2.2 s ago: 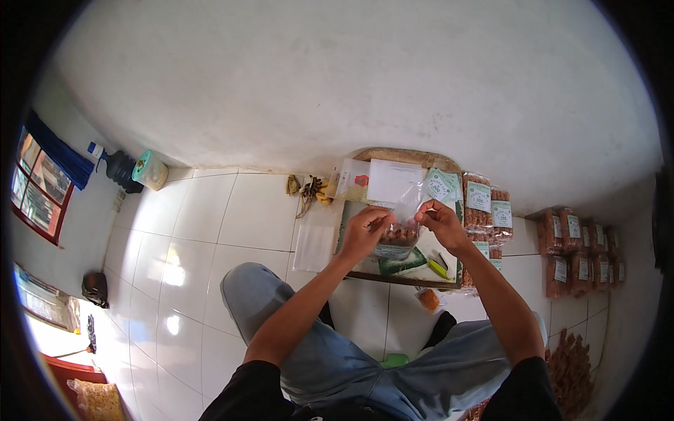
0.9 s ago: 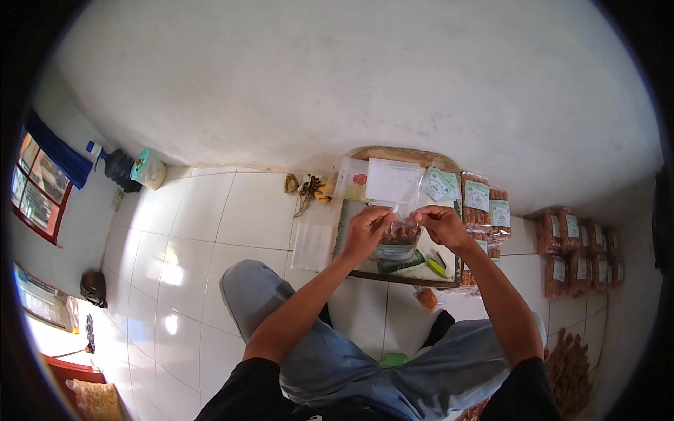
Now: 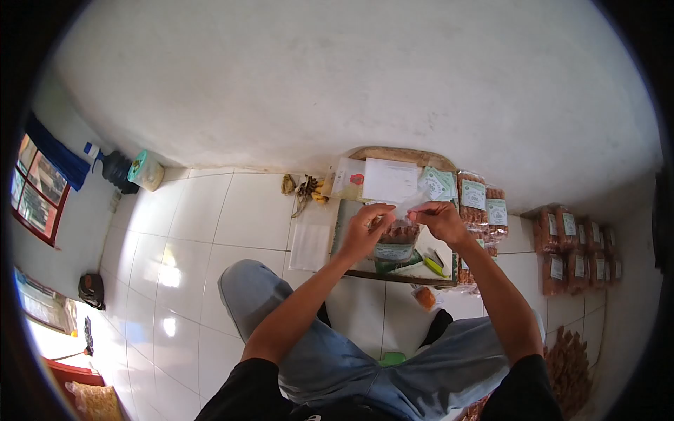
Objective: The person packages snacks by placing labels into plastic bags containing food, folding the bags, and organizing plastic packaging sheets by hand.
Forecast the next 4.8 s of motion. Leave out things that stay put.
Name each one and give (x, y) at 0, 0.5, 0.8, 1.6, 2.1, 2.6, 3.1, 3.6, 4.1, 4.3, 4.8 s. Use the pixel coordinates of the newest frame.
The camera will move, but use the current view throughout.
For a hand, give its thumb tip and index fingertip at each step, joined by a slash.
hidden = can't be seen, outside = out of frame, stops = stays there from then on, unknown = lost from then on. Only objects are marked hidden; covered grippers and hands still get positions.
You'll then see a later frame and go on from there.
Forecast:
left hand: (391, 218)/(388, 212) (395, 234)/(392, 225) (396, 241)/(399, 231) (395, 238)/(397, 233) (395, 240)/(396, 232) (394, 236)/(395, 228) (398, 229)/(388, 202) (389, 230)/(383, 221) (389, 222)/(386, 217) (389, 215)/(384, 207) (387, 219)/(382, 217)
right hand: (411, 218)/(408, 216) (412, 219)/(409, 224) (410, 223)/(412, 226) (412, 221)/(413, 222) (407, 231)/(404, 226) (398, 240)/(399, 223) (402, 231)/(402, 228) (406, 236)/(409, 225) (409, 227)/(411, 222) (412, 219)/(412, 214) (405, 225)/(410, 219)

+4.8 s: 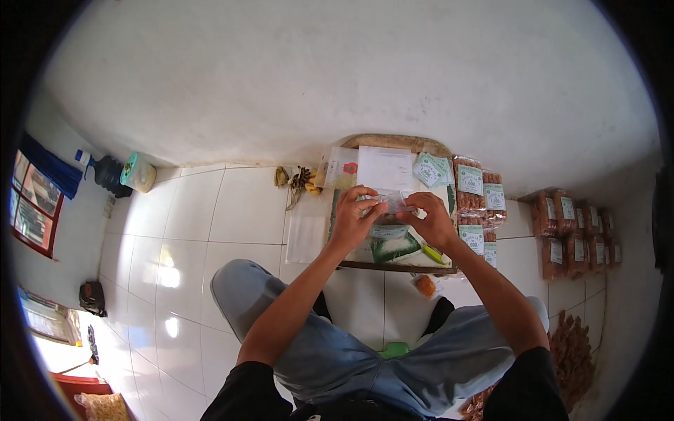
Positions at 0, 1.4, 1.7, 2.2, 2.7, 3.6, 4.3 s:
left hand: (383, 208)/(378, 206) (380, 206)/(378, 199) (382, 206)/(382, 198) (389, 219)/(389, 212) stops

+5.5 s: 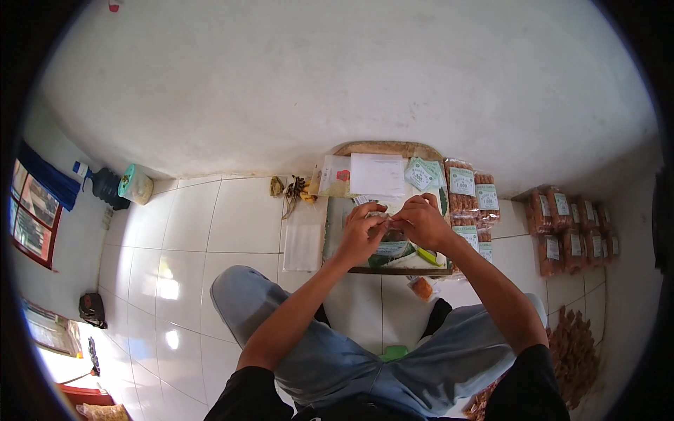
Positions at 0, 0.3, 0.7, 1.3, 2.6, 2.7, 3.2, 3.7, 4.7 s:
clear labeled bag of brown snacks: (392, 237) (392, 243) (391, 252) (397, 262) (396, 266) (395, 267) (391, 247) (379, 240) (379, 247)
left hand: (384, 225)/(384, 220) (387, 240)/(387, 228) (387, 249)/(387, 240) (388, 264)/(391, 258) (390, 277)/(389, 273) (390, 277)/(389, 273) (388, 233)/(390, 226) (375, 253)/(370, 235) (382, 279)/(381, 278)
right hand: (396, 227)/(395, 222) (397, 229)/(398, 229) (398, 242)/(399, 239) (400, 261)/(397, 250) (404, 276)/(404, 273) (403, 278)/(402, 271) (402, 234)/(404, 233) (394, 253)/(389, 251) (398, 286)/(389, 280)

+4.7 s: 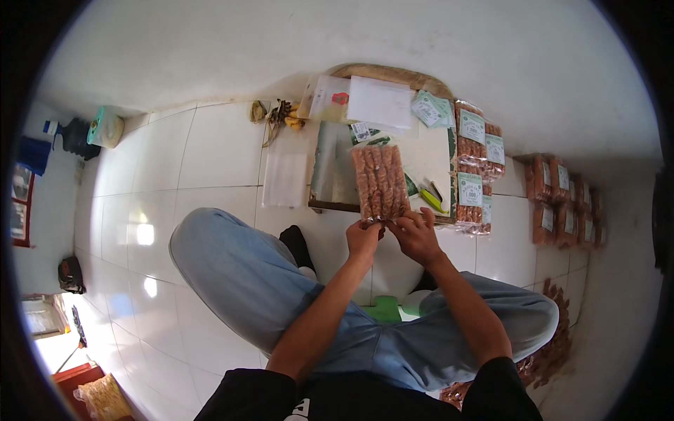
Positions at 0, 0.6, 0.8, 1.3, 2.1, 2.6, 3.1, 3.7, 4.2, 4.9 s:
clear labeled bag of brown snacks: (380, 183) (380, 184) (381, 184) (382, 183) (381, 183) (380, 182) (379, 180) (375, 179) (372, 186) (365, 185)
lime green stapler: (431, 198) (427, 195) (432, 197) (398, 239) (393, 236) (391, 233) (388, 231) (426, 199) (416, 192) (416, 192)
left hand: (380, 222)/(379, 220) (381, 223)/(378, 223) (383, 222)/(379, 224) (384, 220)/(381, 221) (382, 221)/(380, 220) (379, 221)/(379, 221) (381, 220)/(382, 220) (368, 224)/(368, 217) (369, 225)/(357, 218) (326, 123)/(337, 135)
right hand: (400, 231)/(390, 223) (423, 203)/(435, 185) (428, 201)/(437, 192) (400, 229)/(390, 234) (397, 224)/(384, 229) (395, 221)/(383, 228) (391, 218)/(383, 225) (421, 198)/(428, 188) (414, 196)/(422, 168) (378, 201)/(379, 180)

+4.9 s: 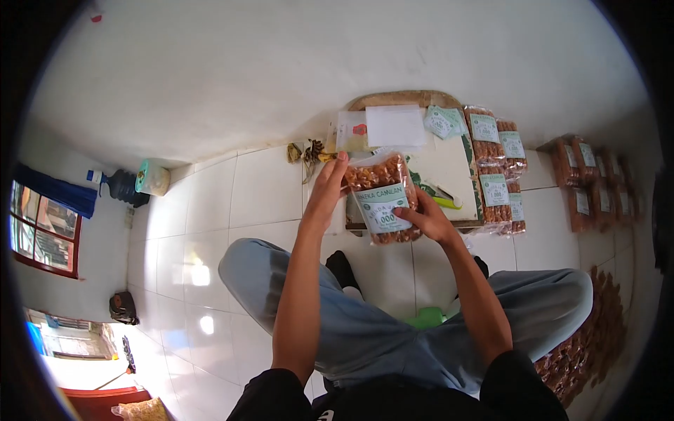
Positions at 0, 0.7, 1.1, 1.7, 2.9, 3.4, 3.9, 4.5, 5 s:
clear labeled bag of brown snacks: (382, 199) (387, 210) (400, 204) (409, 209) (444, 203) (457, 201) (538, 210) (520, 209) (518, 200)
left hand: (338, 153)/(353, 161) (343, 163)/(358, 176) (389, 182)/(380, 177) (370, 182)/(390, 184) (434, 194)/(424, 192) (435, 192)/(429, 200) (438, 197)/(431, 198) (429, 200)/(421, 200) (420, 201)/(416, 200)
right hand: (397, 211)/(397, 194) (411, 238)/(417, 220) (428, 233)/(432, 217) (426, 240)/(436, 219) (451, 232)/(459, 214) (468, 228)/(478, 213) (537, 226)/(547, 228) (521, 230)/(524, 234) (520, 235)/(521, 238)

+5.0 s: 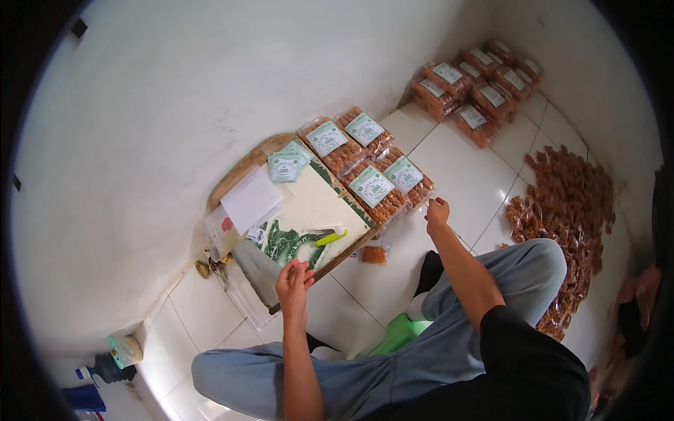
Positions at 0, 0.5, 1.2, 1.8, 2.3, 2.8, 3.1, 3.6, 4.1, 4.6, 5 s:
clear plastic packaging sheet: hidden hidden hidden (251, 198) (251, 198) (251, 198) (251, 198) (251, 198) (253, 199) (267, 195) (264, 193)
left hand: (298, 263)/(299, 260) (261, 271)/(288, 274) (240, 311)/(247, 261) (273, 292)/(256, 268) (294, 333)/(282, 304) (286, 333)/(275, 303) (288, 331)/(277, 303) stops
right hand: (430, 198)/(434, 199) (341, 234)/(341, 227) (327, 253)/(319, 257) (279, 194)/(292, 180) (269, 195)/(282, 179) (275, 179)/(280, 172) (257, 212)/(262, 190) (258, 220)/(250, 214) (252, 219)/(254, 211) (265, 198)/(282, 178) (266, 195)/(276, 180)

